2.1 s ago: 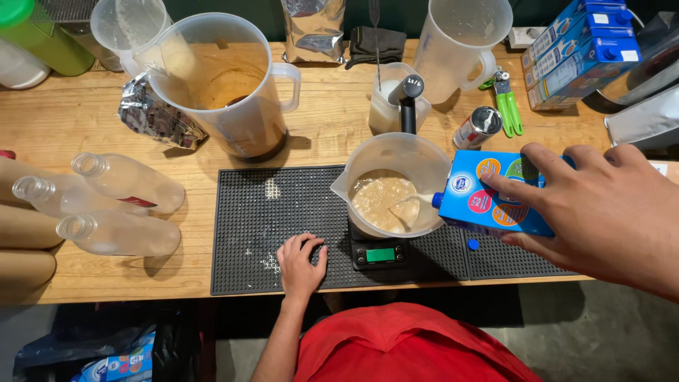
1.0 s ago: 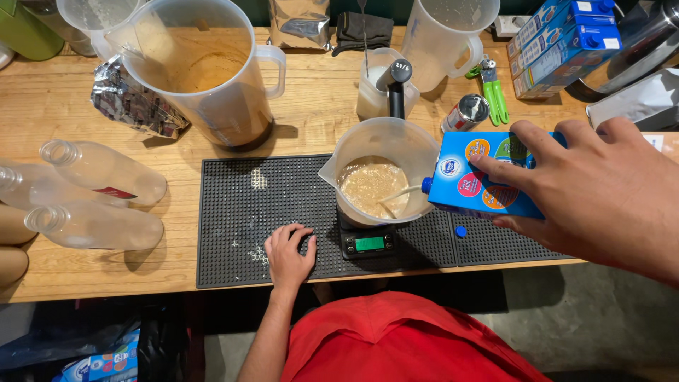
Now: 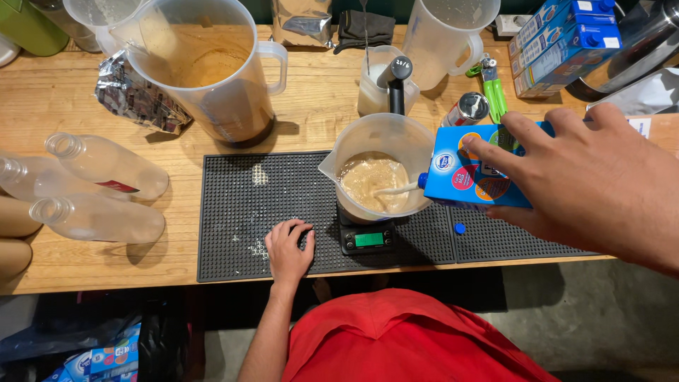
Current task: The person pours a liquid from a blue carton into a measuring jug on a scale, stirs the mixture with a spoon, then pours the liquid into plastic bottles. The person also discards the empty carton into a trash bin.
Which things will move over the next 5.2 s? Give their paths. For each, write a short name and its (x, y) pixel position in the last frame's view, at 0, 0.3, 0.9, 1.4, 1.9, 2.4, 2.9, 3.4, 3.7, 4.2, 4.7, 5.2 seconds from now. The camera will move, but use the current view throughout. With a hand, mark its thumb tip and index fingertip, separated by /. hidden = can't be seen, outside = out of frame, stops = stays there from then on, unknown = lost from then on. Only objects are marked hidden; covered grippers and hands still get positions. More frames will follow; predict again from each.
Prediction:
blue milk carton: (511, 170) (511, 170) (519, 168) (520, 167) (519, 164) (520, 160) stops
right hand: (486, 227)/(473, 147) (485, 227)/(473, 146) (490, 225)/(478, 149) (491, 227)/(476, 141) (485, 223)/(474, 142) (476, 208)/(471, 139) (474, 206)/(467, 141) (479, 214)/(463, 143) (474, 218)/(460, 145) (477, 216)/(471, 144) (480, 211)/(463, 144) (474, 212)/(463, 146)

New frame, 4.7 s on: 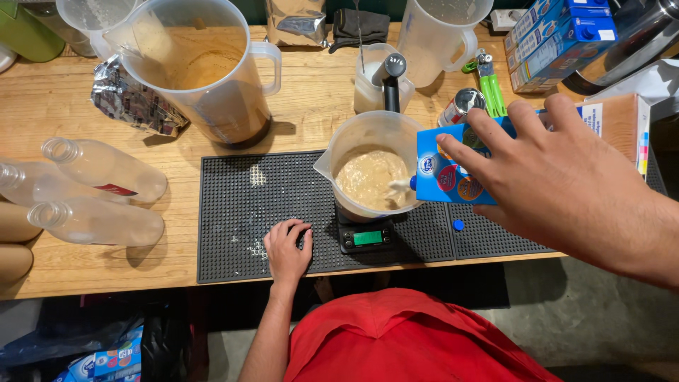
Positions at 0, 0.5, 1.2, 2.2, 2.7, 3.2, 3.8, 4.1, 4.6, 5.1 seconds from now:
blue milk carton: (515, 158) (513, 156) (510, 154) (513, 153) (517, 147) (513, 143) (488, 117) (475, 106) (457, 101) (451, 95)
right hand: (473, 208)/(454, 141) (467, 209)/(454, 143) (465, 204)/(453, 146) (473, 199)/(451, 144) (469, 196)/(454, 138) (479, 190)/(435, 136) (448, 183)/(402, 140) (441, 187)/(393, 152) (438, 193)/(367, 158) (432, 185)/(359, 152)

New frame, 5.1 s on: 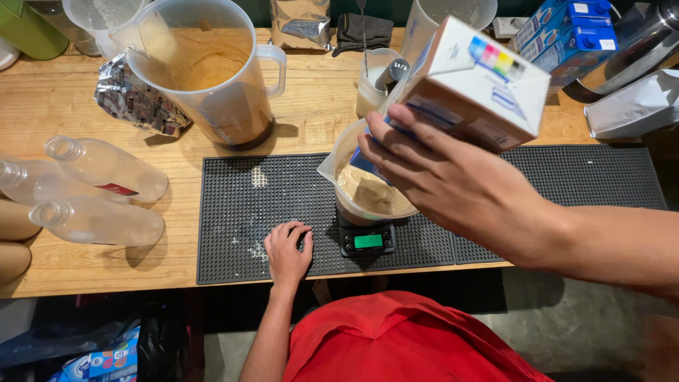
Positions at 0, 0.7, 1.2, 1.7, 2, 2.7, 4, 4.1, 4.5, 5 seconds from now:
blue milk carton: (456, 103) (472, 87) (462, 93) (509, 127) (493, 175) (488, 232) (444, 213) (444, 213) (442, 210) (446, 202)
small blue screw cap: (459, 230) (459, 230) (459, 230) (459, 230) (459, 230) (459, 230) (562, 197) (563, 197) (552, 198) (559, 194)
left hand: (310, 240)/(311, 236) (310, 239)/(311, 235) (310, 239)/(311, 234) (312, 240)/(313, 236) (312, 241)/(312, 237) (451, 257)/(454, 238) (566, 211)/(569, 200) (565, 212)/(569, 201) (559, 210)/(554, 203) (558, 208)/(564, 193)
right hand: (436, 192)/(364, 158) (433, 180)/(376, 146) (429, 171)/(381, 137) (486, 162)/(441, 134) (482, 230)/(528, 150) (500, 253)/(557, 215) (497, 233)/(524, 190) (497, 231)/(524, 190) (497, 231)/(525, 187) (495, 224)/(524, 185)

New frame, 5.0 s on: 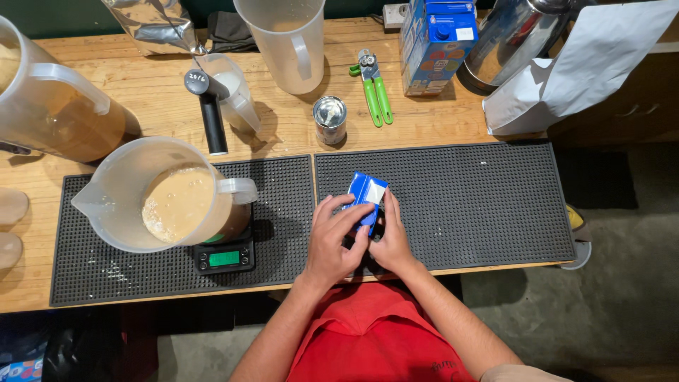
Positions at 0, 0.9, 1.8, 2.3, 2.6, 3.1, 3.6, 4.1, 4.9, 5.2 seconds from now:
blue milk carton: (364, 205) (333, 267) (125, 333) (47, 379) outside outside outside hidden hidden hidden
small blue screw cap: (366, 216) hidden outside outside hidden hidden hidden hidden hidden hidden
small blue screw cap: (442, 32) (442, 32) (442, 32) (442, 32) (442, 32) (442, 32) (442, 32) (442, 32) (442, 32) (425, 31)
left hand: (370, 231)/(375, 214) (302, 332)/(294, 316) outside outside outside outside outside/(5, 379) (298, 327)/(311, 307) (419, 140)/(406, 112) (449, 48)/(406, 28)
right hand: (363, 238)/(389, 196) (322, 318)/(308, 261) outside outside outside outside (55, 359)/(65, 330) (362, 317)/(370, 294) (442, 133)/(460, 116) (416, 68)/(443, 38)

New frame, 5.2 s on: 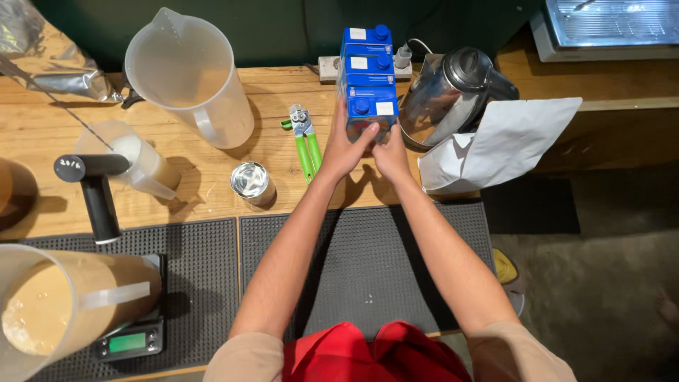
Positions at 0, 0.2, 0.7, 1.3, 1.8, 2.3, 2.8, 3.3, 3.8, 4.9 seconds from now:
blue milk carton: (371, 115) (380, 139) (297, 284) (276, 297) (281, 347) (299, 292) (302, 295) (301, 292) (298, 301) outside
small blue screw cap: (362, 106) (369, 137) (292, 289) hidden hidden hidden hidden (252, 298) (266, 312) hidden
left hand: (384, 128)/(345, 98) (400, 164)/(349, 134) (298, 341)/(268, 291) (270, 338)/(277, 313) outside (288, 305)/(278, 311) (303, 322)/(282, 305) (271, 304)/(249, 314) (268, 345)/(251, 312) (50, 351)/(48, 342)
right hand: (358, 135)/(386, 105) (371, 161)/(388, 135) (293, 308)/(328, 260) (262, 316)/(314, 273) outside/(306, 315) (287, 310)/(328, 281) (279, 319)/(328, 274) (275, 320)/(328, 274) (291, 332)/(326, 271) outside/(78, 330)

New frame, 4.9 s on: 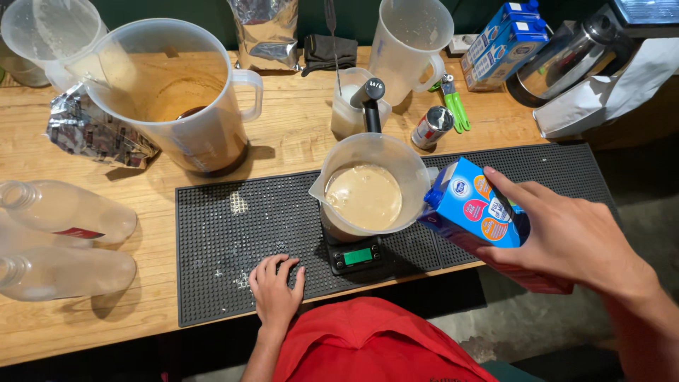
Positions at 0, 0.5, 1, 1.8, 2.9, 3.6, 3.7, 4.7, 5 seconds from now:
right hand: (478, 260)/(490, 175) (492, 254)/(486, 167) stops

